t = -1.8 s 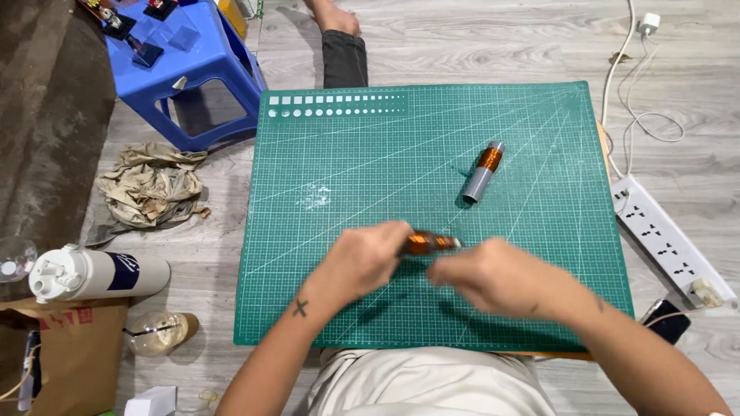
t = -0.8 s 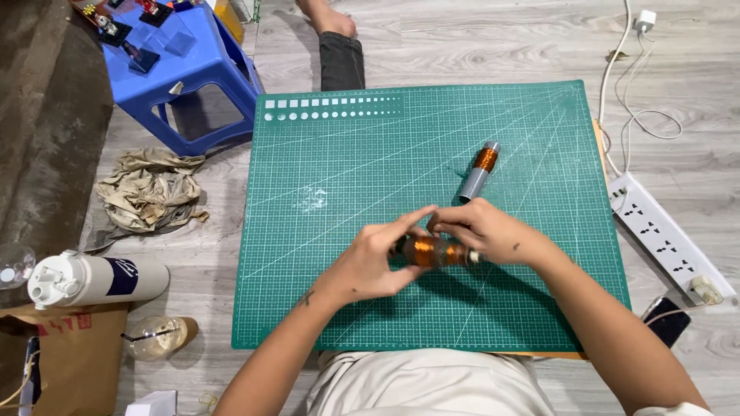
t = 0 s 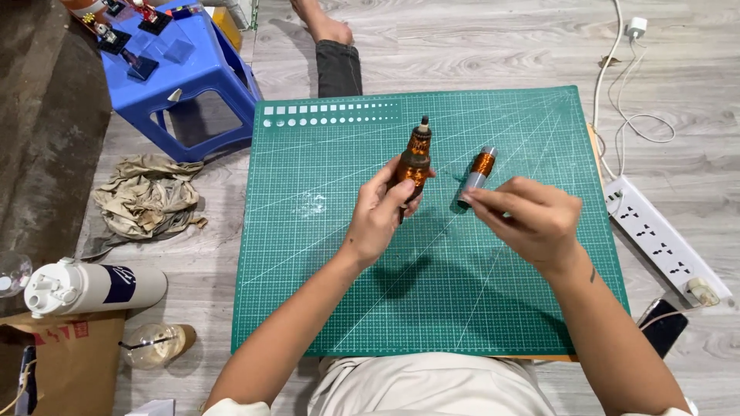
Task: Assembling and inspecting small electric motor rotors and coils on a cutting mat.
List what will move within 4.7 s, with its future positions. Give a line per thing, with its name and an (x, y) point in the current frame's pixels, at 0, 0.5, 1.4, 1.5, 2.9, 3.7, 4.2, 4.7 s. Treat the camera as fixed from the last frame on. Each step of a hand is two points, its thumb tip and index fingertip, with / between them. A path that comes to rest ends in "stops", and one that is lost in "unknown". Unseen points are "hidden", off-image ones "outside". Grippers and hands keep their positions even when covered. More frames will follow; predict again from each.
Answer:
motor rotor with copper windings: (413, 169) (417, 184) (402, 181) (409, 184) (422, 195) stops
left hand: (418, 184)/(423, 161) (418, 193)/(419, 174) (405, 188)/(401, 173) (412, 193)/(407, 177) (425, 202)/(421, 186) (427, 202)/(421, 181) stops
right hand: (477, 193)/(472, 193) (487, 177)/(518, 123) (498, 163)/(481, 164) (498, 161)/(481, 165) (443, 193)/(441, 198) (436, 195)/(437, 197) (444, 189)/(444, 195) (438, 192)/(438, 198)

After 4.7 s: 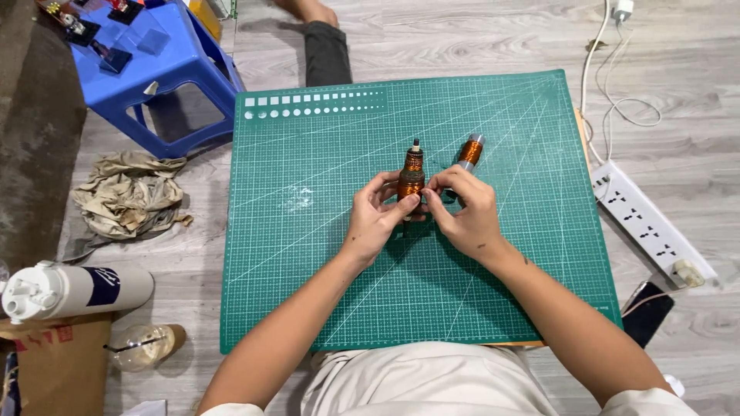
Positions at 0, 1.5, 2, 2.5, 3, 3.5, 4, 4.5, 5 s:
right hand: (427, 186)/(428, 192) (429, 183)/(430, 189) (424, 186)/(426, 187) (427, 185)/(432, 192) (426, 187)/(427, 187) (424, 191)/(427, 194) (424, 186)/(426, 180) (461, 165)/(452, 176) (469, 162)/(466, 159)

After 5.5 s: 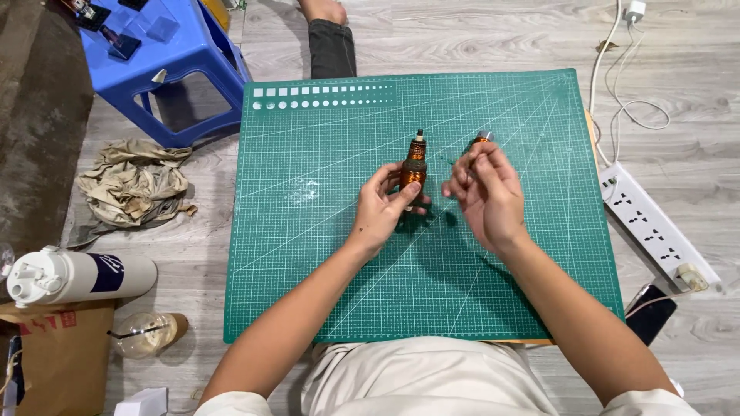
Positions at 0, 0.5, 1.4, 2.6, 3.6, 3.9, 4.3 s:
motor rotor with copper windings: (413, 174) (414, 178) (409, 180) (393, 169) (414, 171) (425, 185) (435, 198)
left hand: (416, 183)/(412, 165) (421, 189)/(409, 161) (410, 180)/(418, 173) (389, 165)/(394, 160) (412, 186)/(410, 156) (423, 201)/(426, 166) (431, 214)/(443, 178)
right hand: (475, 160)/(471, 153) (440, 184)/(429, 182) (418, 203)/(423, 210) (420, 194)/(423, 179) (444, 186)/(436, 191) (446, 186)/(432, 196) (445, 192)/(426, 210)

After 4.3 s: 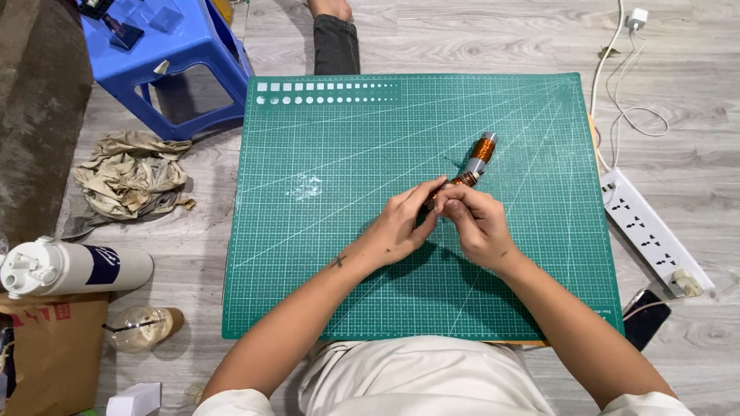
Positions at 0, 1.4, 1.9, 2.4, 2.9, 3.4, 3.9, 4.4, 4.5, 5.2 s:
motor rotor with copper windings: (439, 198) (453, 179) (436, 178) (425, 169) (433, 179) (421, 181) stops
left hand: (435, 214)/(448, 178) (433, 181)/(439, 143) (435, 184)/(442, 155) (415, 175)/(431, 151) (423, 182)/(443, 159) (423, 185)/(438, 160) (416, 180)/(435, 171) (408, 178)/(432, 163) (411, 180)/(432, 165) (410, 183)/(430, 157)
right hand: (451, 192)/(431, 209) (461, 199)/(458, 168) (452, 199)/(436, 187) (453, 202)/(450, 194) (463, 176)/(450, 186) (444, 188)/(450, 188) (431, 192)/(437, 197) (433, 189)/(435, 193) stops

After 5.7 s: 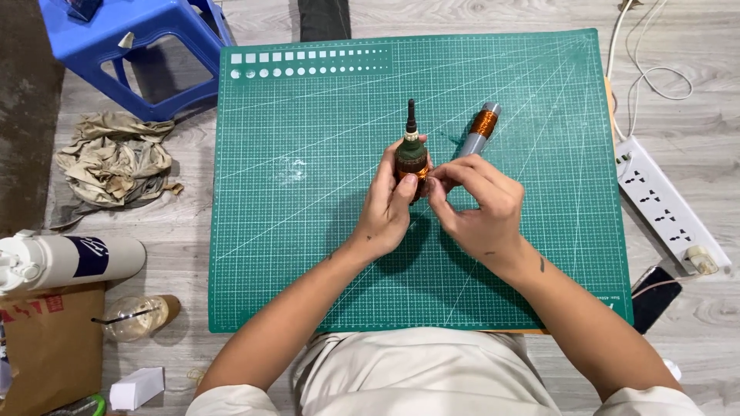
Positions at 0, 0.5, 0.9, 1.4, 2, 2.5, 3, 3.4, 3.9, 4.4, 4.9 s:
right hand: (434, 170)/(434, 176) (431, 168)/(434, 173) (434, 165)/(434, 170) (435, 162)/(429, 164) (434, 166)/(438, 161) (430, 167)/(442, 176) (428, 165)/(430, 167) (429, 162)/(427, 163) (433, 159)/(436, 164) (430, 157)/(431, 164) (435, 156)/(437, 164)

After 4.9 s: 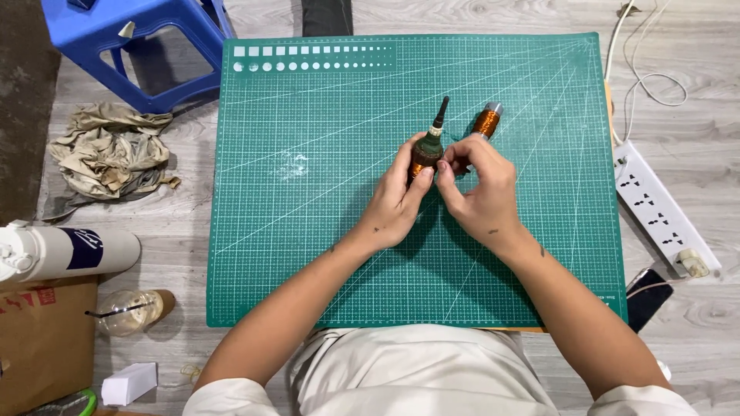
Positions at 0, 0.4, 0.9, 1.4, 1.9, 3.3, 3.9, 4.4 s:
motor rotor with copper windings: (425, 157) (434, 167) (427, 160) (431, 163) (428, 158) (424, 150) (399, 146) (374, 133)
left hand: (428, 168)/(429, 134) (432, 172)/(445, 145) (425, 171)/(437, 140) (430, 176)/(437, 142) (431, 167)/(432, 127) (427, 160)/(422, 121) (403, 142)/(414, 123) (372, 127)/(381, 107)
right hand: (442, 155)/(443, 162) (474, 141)/(472, 145) (463, 149)/(470, 138) (451, 146)/(447, 151) (451, 154)/(451, 151) (459, 147)/(452, 167) (441, 165)/(433, 182) (474, 146)/(459, 159)

